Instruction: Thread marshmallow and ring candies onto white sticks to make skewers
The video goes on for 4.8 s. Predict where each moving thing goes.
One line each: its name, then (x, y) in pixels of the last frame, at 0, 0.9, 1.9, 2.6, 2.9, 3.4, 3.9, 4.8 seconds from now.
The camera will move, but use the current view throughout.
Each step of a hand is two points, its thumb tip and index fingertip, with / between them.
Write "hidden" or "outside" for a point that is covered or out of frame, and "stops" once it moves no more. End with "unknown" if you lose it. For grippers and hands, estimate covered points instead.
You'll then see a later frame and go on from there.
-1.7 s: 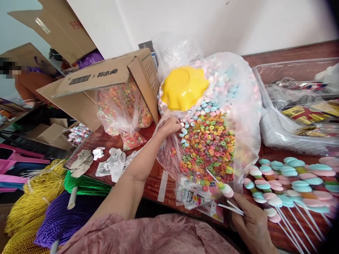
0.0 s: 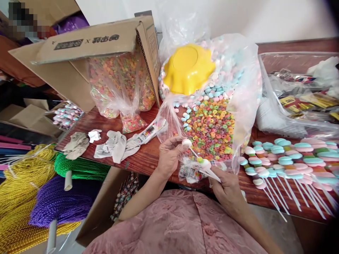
candy skewer with pink marshmallows: (204, 163) (206, 164) (215, 161) (217, 162) (211, 164) (209, 164) stops
bunch of white sticks: (211, 174) (212, 177) (224, 171) (224, 174) (219, 177) (218, 176) (215, 178) (214, 176)
pink and white marshmallow: (186, 143) (190, 145) (211, 155) (209, 154) (202, 156) stops
left hand: (190, 146)/(183, 140) (193, 149)/(188, 145) (201, 160)/(210, 153) (204, 143)/(200, 140) (199, 150)/(196, 146) (199, 155)/(198, 152) (197, 150)/(192, 146) (204, 152)/(201, 145)
right hand: (211, 173)/(205, 179) (217, 180)/(203, 174) (216, 170)/(212, 176) (226, 176)/(215, 171) (224, 180)/(211, 171) (218, 178)/(208, 176) (219, 180)/(207, 176) (221, 178)/(209, 170)

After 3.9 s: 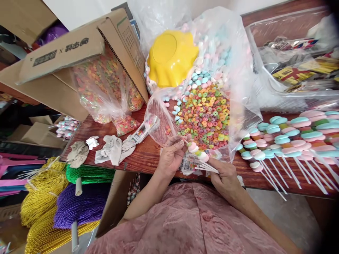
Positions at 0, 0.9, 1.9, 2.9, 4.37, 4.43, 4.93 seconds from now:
candy skewer with pink marshmallows: (201, 155) (202, 153) (215, 150) (211, 150) (199, 156) (199, 156) (196, 154)
bunch of white sticks: (209, 167) (208, 165) (222, 163) (217, 163) (207, 169) (207, 170) (201, 166)
pink and white marshmallow: (193, 147) (194, 148) (209, 145) (206, 145) (193, 151) (193, 150) (191, 148)
left hand: (185, 142)/(180, 139) (191, 144)/(190, 137) (178, 119)/(180, 120) (174, 118)/(178, 118) (186, 145)/(184, 139) (186, 143)/(184, 138) (185, 143)/(183, 135)
right hand: (213, 169)/(201, 167) (215, 167)/(203, 160) (222, 160)/(214, 157) (219, 161)/(210, 154) (210, 170)/(199, 169) (207, 170)/(198, 172) (206, 167)/(196, 167)

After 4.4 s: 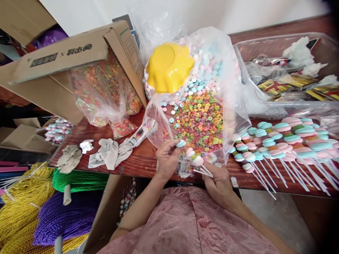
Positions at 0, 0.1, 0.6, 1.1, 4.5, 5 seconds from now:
bunch of white sticks: (204, 171) (204, 172) (198, 168) (200, 169) hidden (202, 149)
left hand: (184, 147)/(182, 142) (184, 146)/(181, 141) (183, 145)/(180, 138) (185, 146)/(185, 140) (169, 108)/(170, 107) (179, 138)/(181, 132)

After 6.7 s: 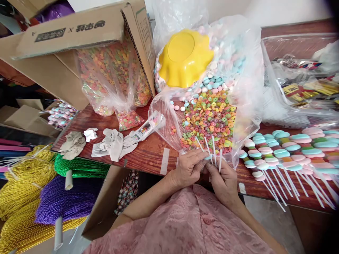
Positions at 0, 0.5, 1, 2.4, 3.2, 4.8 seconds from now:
bunch of white sticks: (214, 153) (226, 154) (226, 154) (213, 158) (215, 161) (248, 162)
candy skewer with blue marshmallows: (206, 155) (217, 153) (218, 155) (207, 156) (209, 158) (237, 160)
blue marshmallow: (207, 157) (218, 154) (219, 155) (208, 158) (210, 160) (238, 162)
left hand: (206, 163)/(213, 157) (193, 138)/(194, 138) (180, 138)/(189, 133) (197, 146)/(194, 140) (200, 149)/(199, 142) (172, 103)/(174, 105)
right hand: (208, 164)/(207, 170) (222, 163)/(220, 167) (223, 165)/(220, 168) (214, 168)/(210, 168) (217, 170)/(210, 168) (234, 169)/(231, 168)

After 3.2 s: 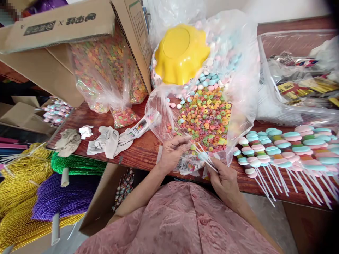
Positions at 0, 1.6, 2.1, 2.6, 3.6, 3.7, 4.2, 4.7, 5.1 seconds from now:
bunch of white sticks: (208, 158) (241, 159) (242, 158) (224, 157) (204, 160) (205, 159) (204, 160) (200, 163) (204, 159)
candy skewer with blue marshmallows: (202, 155) (230, 157) (232, 156) (217, 155) (199, 157) (199, 156) (197, 155) stops
blue marshmallow: (203, 157) (231, 159) (232, 158) (218, 157) (201, 158) (200, 158) (199, 157) stops
pink and blue marshmallow: hidden hidden hidden (180, 127) (185, 141) stops
left hand: (192, 146)/(192, 139) (168, 100)/(170, 102) (171, 105)/(173, 104) (184, 128)/(182, 124) (189, 146)/(182, 135) (189, 146)/(182, 136) (189, 147)/(184, 140) (191, 147)/(190, 145) (191, 146)/(188, 135)
right hand: (210, 167)/(204, 164) (227, 165)/(224, 165) (229, 164)/(226, 164) (219, 167)/(216, 163) (208, 169)/(202, 161) (207, 168)/(202, 161) (205, 167)/(200, 167) (198, 170)/(193, 169) (201, 167)/(200, 173)

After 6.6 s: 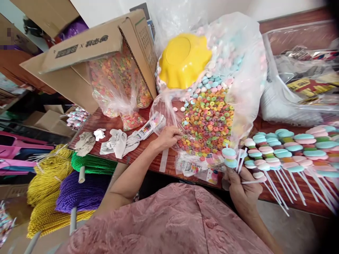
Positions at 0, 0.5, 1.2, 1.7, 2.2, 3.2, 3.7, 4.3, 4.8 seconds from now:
bunch of white sticks: (241, 161) (236, 162) (236, 164) (236, 163) (233, 163) (235, 164) (213, 164) (213, 167) (209, 166)
candy skewer with blue marshmallows: (230, 159) (226, 159) (226, 161) (226, 160) (223, 161) (225, 161) (204, 156) (203, 156) (198, 158)
blue marshmallow: (231, 163) (228, 163) (227, 165) (228, 164) (225, 165) (226, 166) (208, 160) (206, 160) (202, 162)
pink and blue marshmallow: (229, 153) (225, 154) (224, 156) (225, 155) (222, 156) (223, 157) (200, 152) (199, 152) (196, 155)
left hand: (180, 136)/(183, 139) (181, 136)/(185, 138) (175, 139)/(179, 140) (178, 130)/(179, 130) (182, 136)/(184, 138) (188, 145)/(190, 146) (189, 146)/(185, 136) (190, 149)/(187, 142) (192, 154)/(190, 138)
right hand: (228, 169)/(227, 176) (225, 172)/(222, 174) (225, 171)/(223, 174) (225, 172)/(222, 173) (224, 171)/(222, 174) (224, 172)/(222, 173) (211, 169)/(206, 162) (209, 169)/(206, 169) (206, 169)/(204, 172)

